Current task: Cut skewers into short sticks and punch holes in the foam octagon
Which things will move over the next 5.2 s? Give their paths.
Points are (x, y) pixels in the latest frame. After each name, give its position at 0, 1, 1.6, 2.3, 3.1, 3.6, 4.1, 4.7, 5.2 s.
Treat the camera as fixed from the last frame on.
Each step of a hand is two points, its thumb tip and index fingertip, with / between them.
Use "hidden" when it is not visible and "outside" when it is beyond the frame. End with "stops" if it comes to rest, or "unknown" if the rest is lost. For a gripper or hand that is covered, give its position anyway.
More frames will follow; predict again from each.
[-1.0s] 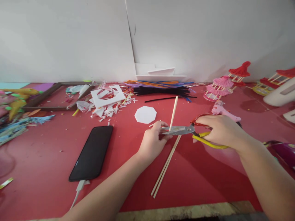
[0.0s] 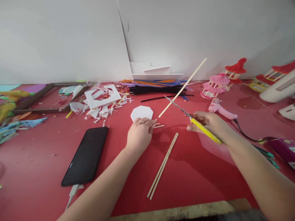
scissors with red and yellow handles: (193, 118) (179, 130) (178, 133) stops
long wooden skewer: (183, 88) (177, 108) (177, 107) (182, 111) (181, 109) (187, 111) (180, 106) (184, 108) (186, 108)
left hand: (153, 125)/(156, 122) (161, 130)/(160, 131) (161, 131)/(163, 132) (163, 133)/(162, 138) (159, 130)/(160, 135) (165, 132)/(164, 138) (159, 130)/(161, 132) (162, 131)/(165, 134) (161, 133)/(164, 137)
right hand: (185, 128)/(196, 126) (176, 141)/(185, 133) (176, 140)/(181, 137) (180, 142)/(184, 137) (180, 138)/(184, 136) (184, 139)/(187, 137) (178, 140)/(182, 138) (181, 139)/(185, 136) (180, 140)/(185, 138)

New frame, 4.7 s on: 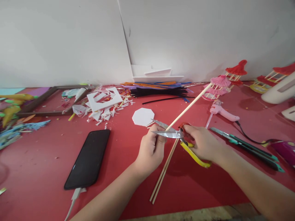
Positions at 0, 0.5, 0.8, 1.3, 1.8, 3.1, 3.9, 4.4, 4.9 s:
scissors with red and yellow handles: (182, 135) (181, 136) (183, 136) (182, 137) (182, 136) (187, 125) (183, 122) stops
long wooden skewer: (185, 110) (187, 111) (190, 112) (190, 112) (188, 110) (156, 102) (182, 127) (187, 133) (187, 134)
left hand: (164, 133)/(166, 136) (163, 136)/(166, 139) (165, 136)/(165, 142) (167, 136)/(164, 143) (164, 137)/(166, 140) (151, 124)/(153, 136) (166, 140)/(166, 144) (168, 142)/(169, 144) (164, 143)/(168, 144)
right hand: (182, 142)/(187, 138) (182, 142)/(186, 140) (184, 142)/(188, 138) (185, 143)/(189, 140) (185, 142)/(188, 139) (184, 130)/(197, 133) (181, 137)/(173, 135) (179, 137)/(176, 138) (179, 138)/(174, 138)

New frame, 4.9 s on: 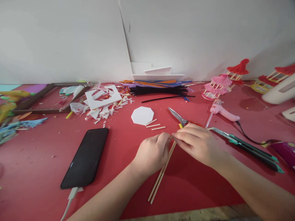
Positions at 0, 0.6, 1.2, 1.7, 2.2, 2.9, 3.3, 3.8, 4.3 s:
long wooden skewer: (187, 134) (188, 134) (187, 134) (185, 142) (192, 138) (179, 115) (169, 125) (166, 121) (166, 124)
left hand: (164, 143)/(168, 143) (164, 142)/(167, 144) (163, 141)/(167, 144) (169, 144)/(172, 147) (165, 137)/(172, 137) (166, 135)/(169, 134) (168, 137)/(172, 136) (167, 135)/(170, 134) (165, 134)/(165, 131)
right hand: (178, 138)/(174, 138) (177, 139)/(174, 138) (178, 137)/(175, 137) (180, 142)/(178, 143) (189, 130)/(181, 129) (174, 131)/(173, 126) (174, 133)/(166, 132) (172, 135)/(166, 136) (168, 136)/(168, 138)

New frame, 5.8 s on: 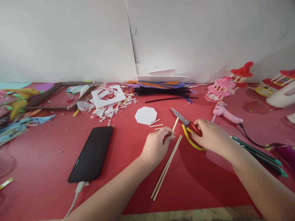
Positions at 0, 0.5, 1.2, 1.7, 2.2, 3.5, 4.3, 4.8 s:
scissors with red and yellow handles: (188, 123) (194, 120) (202, 129) (199, 130) (198, 130) (196, 118) (186, 130) (183, 131)
long wooden skewer: (175, 126) (175, 126) (174, 126) (175, 128) (175, 128) (183, 98) (173, 114) (178, 117)
short wooden stick: (172, 134) (172, 133) hidden hidden hidden (162, 131) hidden hidden
left hand: (171, 137)/(173, 137) (171, 137)/(174, 138) (171, 137)/(175, 136) (171, 137)/(176, 135) (171, 138)/(175, 136) (158, 131)/(162, 129) (163, 128)/(163, 129) (164, 131)/(167, 131)
right hand: (194, 132)/(195, 129) (196, 127)/(202, 120) (205, 140)/(207, 126) (201, 140)/(205, 127) (200, 137)/(204, 127) (191, 129)/(204, 123) (183, 142)/(190, 135) (181, 141)/(187, 136)

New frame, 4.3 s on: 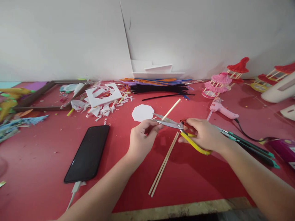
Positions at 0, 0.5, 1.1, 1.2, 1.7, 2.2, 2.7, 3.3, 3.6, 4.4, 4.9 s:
scissors with red and yellow handles: (182, 126) (179, 128) (180, 130) (180, 130) (181, 130) (183, 132) (180, 132) (181, 133) (186, 135) (181, 132) (183, 132)
long wooden skewer: (170, 112) (174, 114) (174, 117) (175, 118) (175, 118) (177, 121) (174, 116) (175, 117) (180, 123) (174, 116) (175, 117)
left hand: (160, 125)/(160, 127) (161, 128)/(163, 129) (161, 128)/(164, 134) (161, 129)/(165, 133) (163, 128)/(165, 133) (167, 130)/(168, 138) (163, 129)/(163, 138) (164, 129)/(162, 139) (169, 136)/(164, 148) (164, 128)/(159, 140) (164, 130)/(163, 141)
right hand: (179, 139)/(187, 131) (178, 138)/(184, 133) (181, 138)/(185, 134) (182, 138)/(186, 133) (182, 140)/(187, 134) (183, 138)/(189, 134) (183, 140)/(187, 138) (184, 140)/(185, 137) (187, 139)/(192, 138) (185, 139)/(190, 140) (186, 137)/(191, 138)

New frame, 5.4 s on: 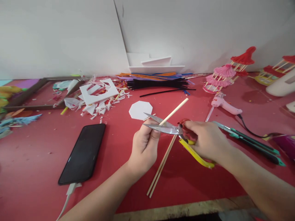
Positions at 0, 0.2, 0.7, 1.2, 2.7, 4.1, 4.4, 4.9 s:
scissors with red and yellow handles: (180, 131) (183, 131) (183, 129) (188, 111) stops
long wooden skewer: (171, 114) (176, 117) (170, 112) (163, 111) (176, 135) (180, 128) (184, 127) (177, 126)
left hand: (157, 129)/(161, 133) (161, 131)/(162, 138) (159, 126)/(160, 136) (155, 124)/(156, 129) (162, 140)/(164, 144) (166, 129)/(170, 130) (165, 129)/(167, 130) (164, 131)/(167, 130)
right hand: (183, 137)/(189, 136) (186, 136)/(192, 135) (184, 136)/(191, 133) (191, 121)/(196, 120) (177, 135)/(172, 138) (179, 130)/(174, 126) (177, 128)/(175, 127) (173, 130)/(169, 130)

